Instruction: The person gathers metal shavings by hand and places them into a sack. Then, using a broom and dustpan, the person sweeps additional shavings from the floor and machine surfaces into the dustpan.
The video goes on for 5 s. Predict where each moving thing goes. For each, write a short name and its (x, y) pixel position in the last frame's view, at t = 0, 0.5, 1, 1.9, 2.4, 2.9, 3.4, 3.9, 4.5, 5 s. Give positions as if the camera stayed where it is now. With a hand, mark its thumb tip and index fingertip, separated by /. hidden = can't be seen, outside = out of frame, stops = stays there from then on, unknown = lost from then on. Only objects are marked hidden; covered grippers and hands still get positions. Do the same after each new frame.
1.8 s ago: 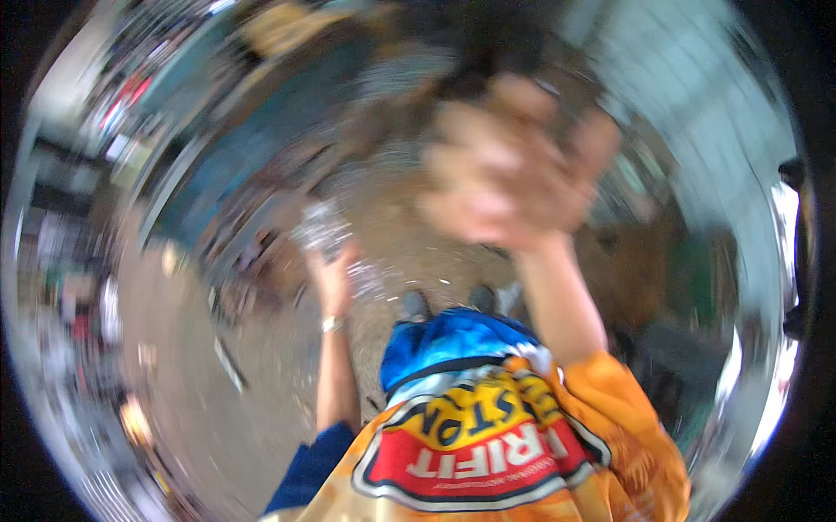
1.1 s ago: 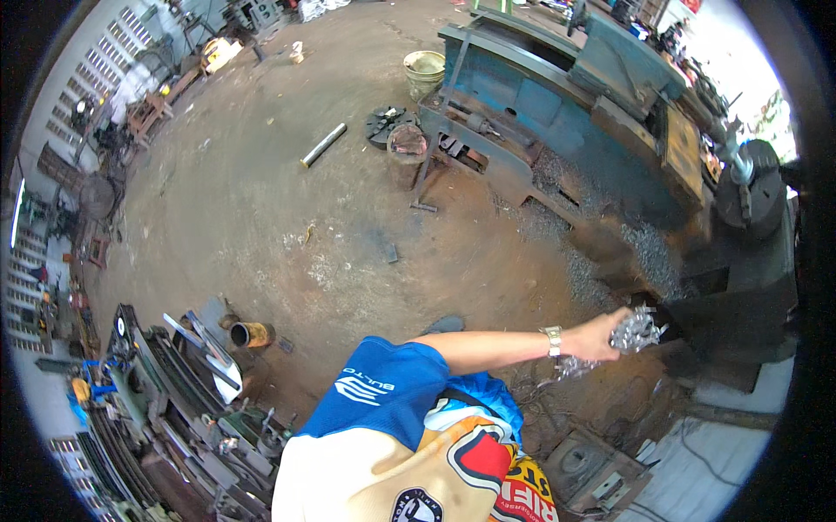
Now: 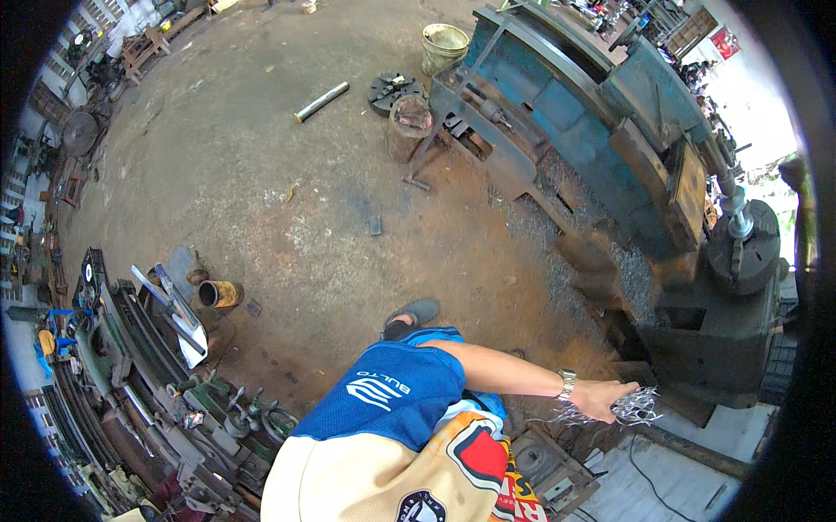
bundle of silver metal shavings: (622, 407) (625, 390) (627, 361) (619, 224) (618, 275) (621, 332) (633, 343) (633, 345) (633, 353) (639, 317)
long curly metal shaving strand: hidden hidden hidden (575, 343) (564, 385) (672, 434) hidden hidden hidden hidden
left hand: (608, 421)/(637, 388) (608, 400)/(636, 373) (606, 374)/(626, 345) (636, 225)/(632, 207) (624, 290)/(632, 267) (616, 347)/(630, 326) (621, 363)/(637, 346) (625, 365)/(643, 347) (623, 371)/(639, 353) (643, 327)/(653, 311)
right hand: (497, 427)/(493, 425) (490, 433)/(487, 432) (483, 444)/(479, 443) (558, 383)/(559, 378) (629, 363)/(616, 367) (636, 359)/(634, 361) (652, 373)/(649, 372) (665, 369)/(665, 365) (671, 386)/(665, 362) (601, 367)/(610, 342)

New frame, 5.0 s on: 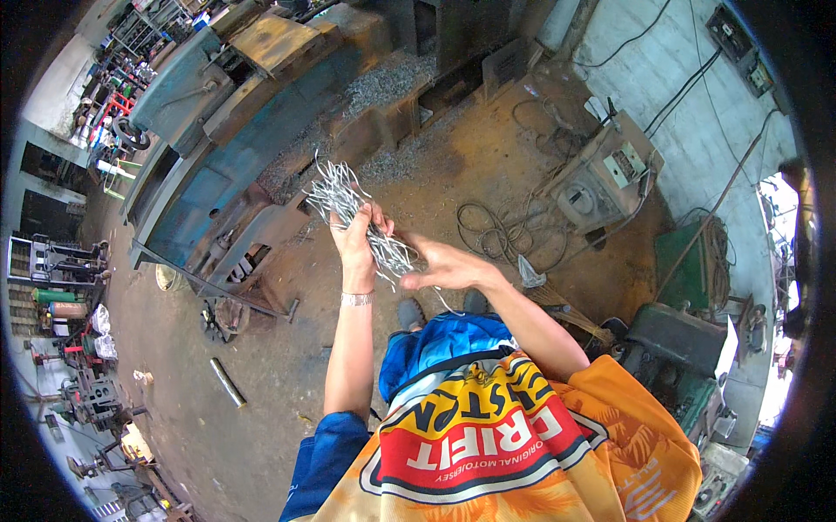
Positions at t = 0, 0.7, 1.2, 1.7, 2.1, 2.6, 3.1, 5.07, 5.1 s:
bundle of silver metal shavings: (355, 217) (359, 224) (354, 224) (280, 239) (307, 252) (366, 244) (365, 246) (421, 237) (419, 236)
left hand: (369, 206)/(355, 185) (382, 208)/(357, 187) (375, 208)/(351, 187) (279, 216)/(257, 195) (314, 235)/(295, 208) (387, 240)/(354, 220) (388, 249)/(360, 228) (440, 238)/(432, 222) (437, 237)/(430, 223)
right hand: (399, 286)/(394, 237) (403, 290)/(407, 273) (399, 296)/(393, 275) (458, 224)/(448, 243) (443, 213)/(431, 205) (392, 234)/(387, 209) (390, 271)/(407, 215) (428, 284)/(434, 271) (425, 280)/(431, 266)

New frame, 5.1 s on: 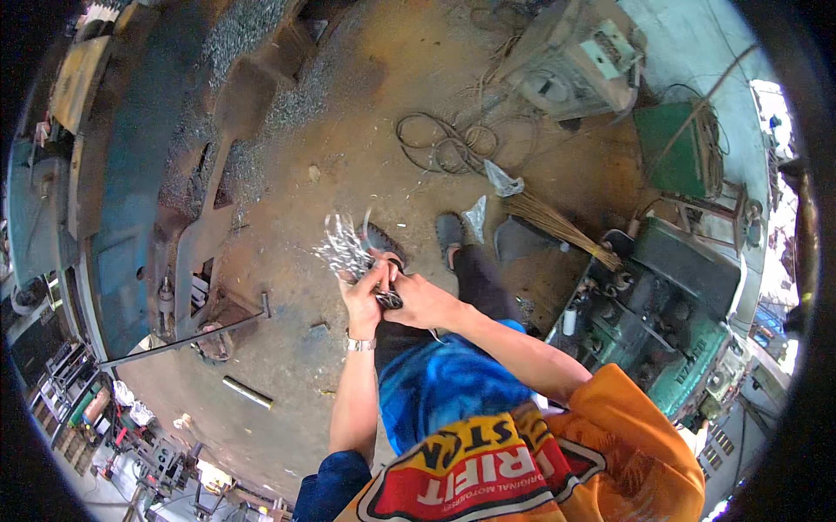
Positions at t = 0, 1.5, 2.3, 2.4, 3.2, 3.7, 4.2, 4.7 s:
bundle of silver metal shavings: (355, 261) (368, 222) (373, 243) (370, 249) (345, 285) (321, 378) (296, 363) (222, 386)
long curly metal shaving strand: hidden (398, 150) (441, 122) (457, 103) (341, 247) (326, 337) (302, 373) hidden
left hand: (381, 265)/(364, 237) (381, 217)/(368, 214) (381, 236)/(372, 236) (378, 240)/(366, 239) (390, 302)/(323, 256) (353, 386)/(317, 338) (337, 368)/(297, 352) (253, 383)/(211, 377)
right hand: (386, 317)/(386, 288) (388, 131)/(392, 119) (448, 125)/(446, 130) (463, 121)/(459, 128) (424, 276)/(430, 253) (346, 372)/(356, 357) (310, 389)/(312, 375) (421, 264)/(407, 242)

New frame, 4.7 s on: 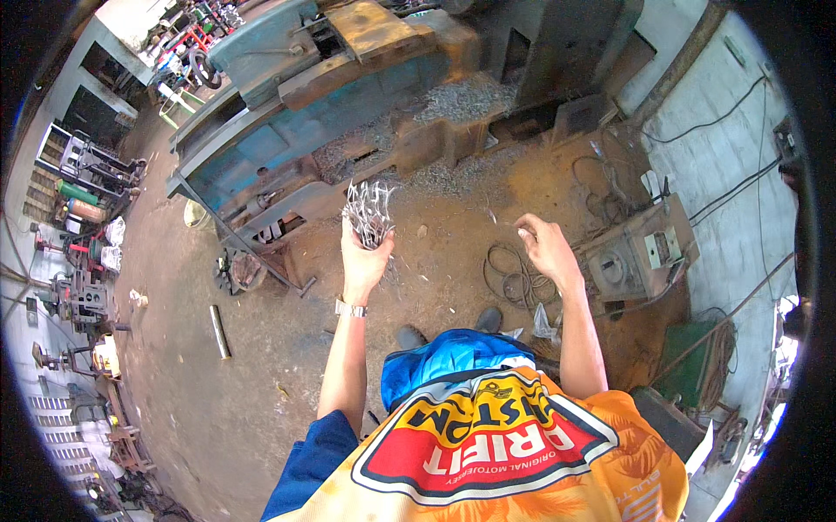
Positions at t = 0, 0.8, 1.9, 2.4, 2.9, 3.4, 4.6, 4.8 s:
bundle of silver metal shavings: (370, 219) (416, 247) (298, 281) (227, 337) (205, 363) (154, 344) (98, 322) (92, 307)
left hand: (389, 234)/(372, 209) (438, 264)/(425, 225) (304, 270)/(295, 253) (230, 323)/(216, 316) (200, 347)/(189, 349) (152, 330)/(146, 335) (91, 309)/(90, 315) (86, 293)/(83, 298)
right hand: (525, 230)/(523, 221) (439, 204)/(437, 193) (343, 274)/(344, 246) (281, 359)/(272, 322) (240, 362)/(242, 356) (177, 314)/(179, 306) (104, 292)/(106, 302) (99, 278)/(102, 291)

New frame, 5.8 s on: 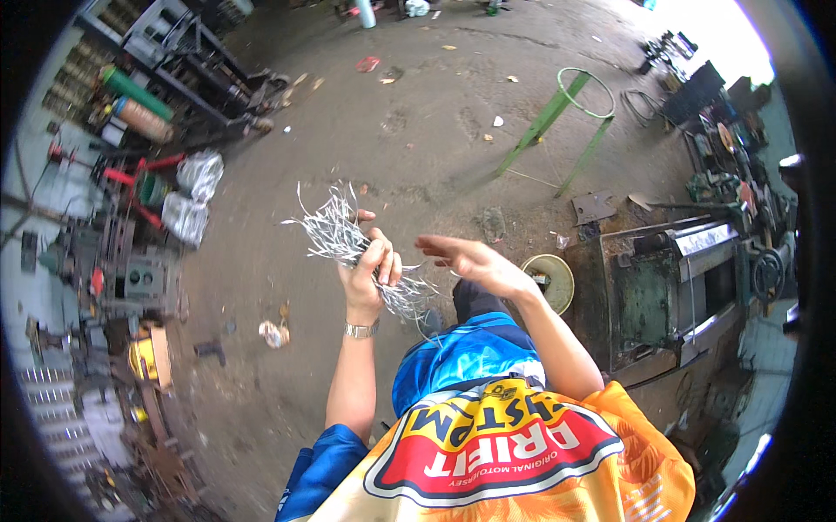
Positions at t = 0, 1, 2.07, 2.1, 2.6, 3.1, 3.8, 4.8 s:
bundle of silver metal shavings: (355, 251) (410, 4) outside outside (642, 16) (682, 45) (737, 117) (728, 185)
left hand: (381, 241)/(370, 212) outside outside outside (647, 18)/(649, 20) (684, 48)/(684, 50) (717, 97)/(717, 100) (728, 174)/(726, 174)
right hand: (460, 262)/(425, 239) (422, 28)/(426, 34) outside outside (629, 17)/(629, 19) (671, 39)/(670, 41) (731, 109)/(729, 109) (726, 179)/(726, 179)

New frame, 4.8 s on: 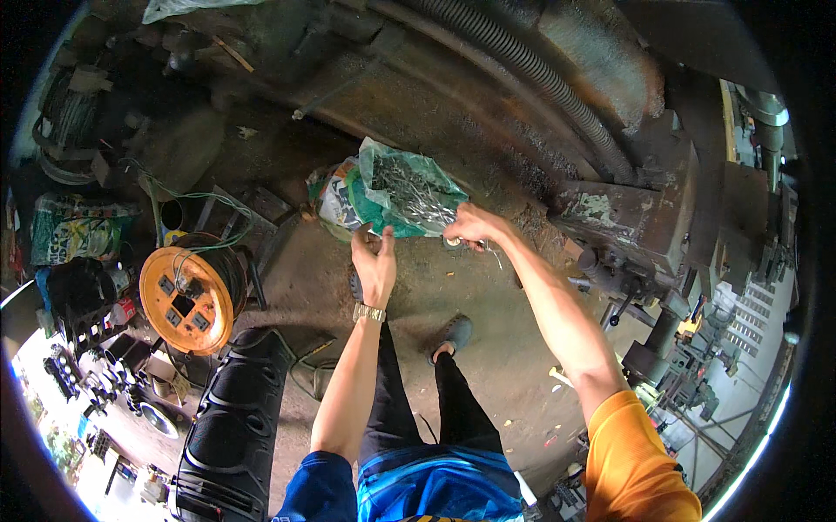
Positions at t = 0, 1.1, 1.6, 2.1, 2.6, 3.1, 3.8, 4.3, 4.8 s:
bundle of silver metal shavings: (425, 202) (418, 205) (392, 215) (403, 206) (397, 200) (391, 193) hidden hidden hidden
green printed sack: (385, 193) (387, 208) (379, 212) (387, 215) (389, 215) (394, 208) (385, 206) stops
left hand: (386, 229)/(370, 225) (379, 248)/(372, 248) (347, 253)/(341, 227) (380, 269)/(375, 228) (385, 283)/(385, 235) (373, 253)/(369, 213) (477, 374)/(483, 362) (604, 448)/(597, 450) (610, 453)/(597, 459)
right hand: (447, 236)/(459, 242) (454, 227)/(465, 223) (412, 252)/(424, 250) (386, 223)/(393, 223) (349, 233)/(362, 222) (379, 222)/(394, 218) (470, 435)/(465, 432) (546, 492)/(543, 488) (576, 461)/(572, 456)

